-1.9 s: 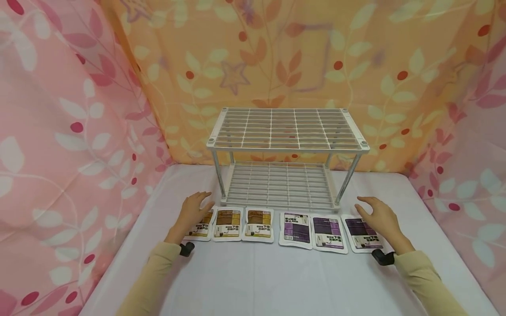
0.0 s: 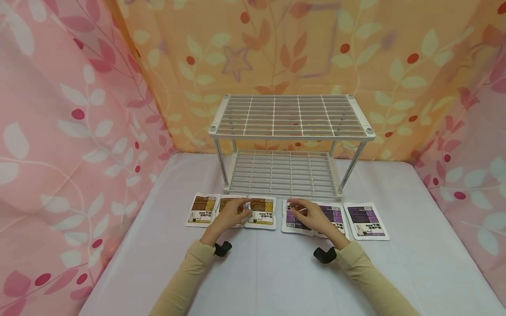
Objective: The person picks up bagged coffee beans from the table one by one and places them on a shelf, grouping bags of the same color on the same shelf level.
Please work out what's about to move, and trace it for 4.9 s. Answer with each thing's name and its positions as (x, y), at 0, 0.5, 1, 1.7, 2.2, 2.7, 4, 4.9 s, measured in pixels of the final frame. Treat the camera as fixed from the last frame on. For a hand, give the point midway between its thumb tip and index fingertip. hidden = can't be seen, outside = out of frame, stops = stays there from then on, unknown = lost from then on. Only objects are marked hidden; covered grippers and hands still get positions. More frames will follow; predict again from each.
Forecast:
yellow and white coffee bag: (261, 212) (261, 212) (262, 213) (262, 210) (267, 207) (275, 205) (293, 191) (306, 177)
left hand: (250, 207) (253, 209) (254, 209) (255, 211) (259, 209) (267, 208) (285, 196) (296, 186)
right hand: (289, 208) (276, 211) (270, 215) (271, 214) (276, 212) (284, 211) (304, 199) (317, 187)

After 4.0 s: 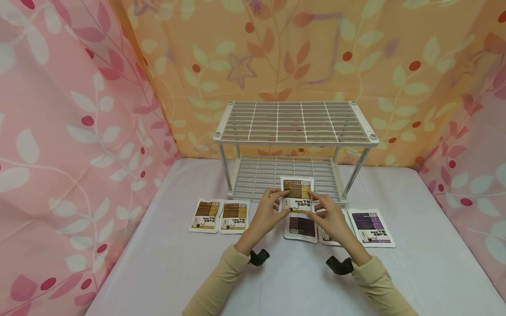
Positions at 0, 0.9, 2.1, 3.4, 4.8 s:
yellow and white coffee bag: (297, 196) (309, 182) (330, 163) (340, 142) (343, 128)
left hand: (289, 201) (300, 191) (317, 179) (331, 155) (338, 136)
right hand: (308, 204) (321, 192) (343, 181) (356, 156) (361, 135)

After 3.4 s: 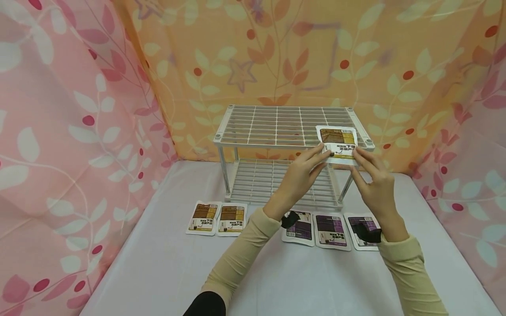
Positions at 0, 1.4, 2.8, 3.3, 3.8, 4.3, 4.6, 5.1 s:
yellow and white coffee bag: (338, 146) (340, 132) stops
left hand: (329, 158) (335, 140) (328, 150) (320, 159) (310, 170) (299, 182) (290, 186) (278, 195)
right hand: (353, 160) (358, 140) (351, 154) (344, 161) (330, 170) (317, 179) (310, 184) (299, 190)

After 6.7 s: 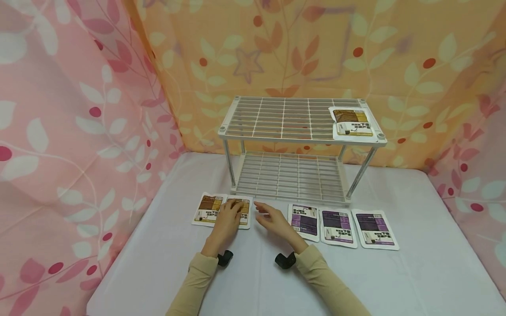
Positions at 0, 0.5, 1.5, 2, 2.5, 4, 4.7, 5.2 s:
yellow and white coffee bag: (239, 212) (238, 213) (244, 212) (246, 211) (251, 206) (267, 195) (274, 187) (279, 180)
left hand: (240, 209) (241, 210) (242, 211) (240, 210) (246, 208) (264, 203) (270, 196) (274, 190)
right hand: (254, 211) (248, 214) (253, 216) (254, 216) (260, 213) (277, 205) (284, 198) (289, 192)

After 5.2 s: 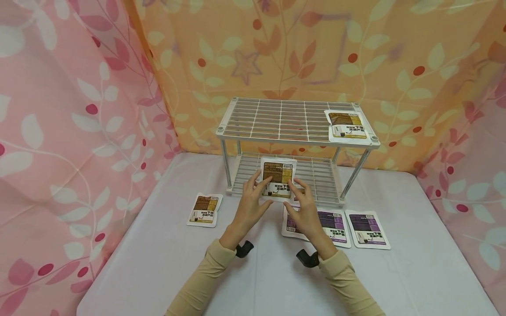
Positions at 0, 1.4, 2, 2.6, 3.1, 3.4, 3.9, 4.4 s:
yellow and white coffee bag: (277, 179) (293, 151) (294, 141) (295, 132) (294, 129) stops
left hand: (271, 190) (286, 171) (287, 158) (289, 144) (289, 138) (289, 137) stops
right hand: (286, 192) (298, 173) (301, 160) (301, 145) (301, 139) stops

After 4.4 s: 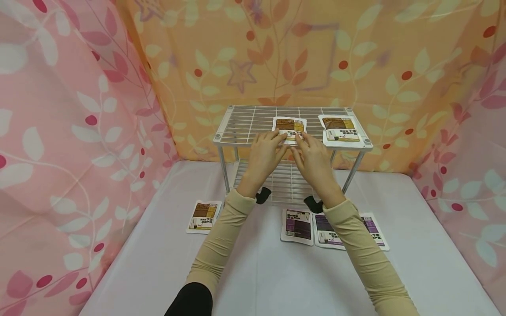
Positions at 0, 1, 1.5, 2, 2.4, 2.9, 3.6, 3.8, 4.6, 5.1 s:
left hand: (288, 140) (282, 143) (279, 151) (273, 161) (270, 171) (262, 181) (247, 193) (241, 196) (215, 206) (201, 211)
right hand: (293, 141) (291, 145) (286, 153) (279, 163) (274, 172) (264, 186) (249, 201) (246, 203) (232, 214) (222, 221)

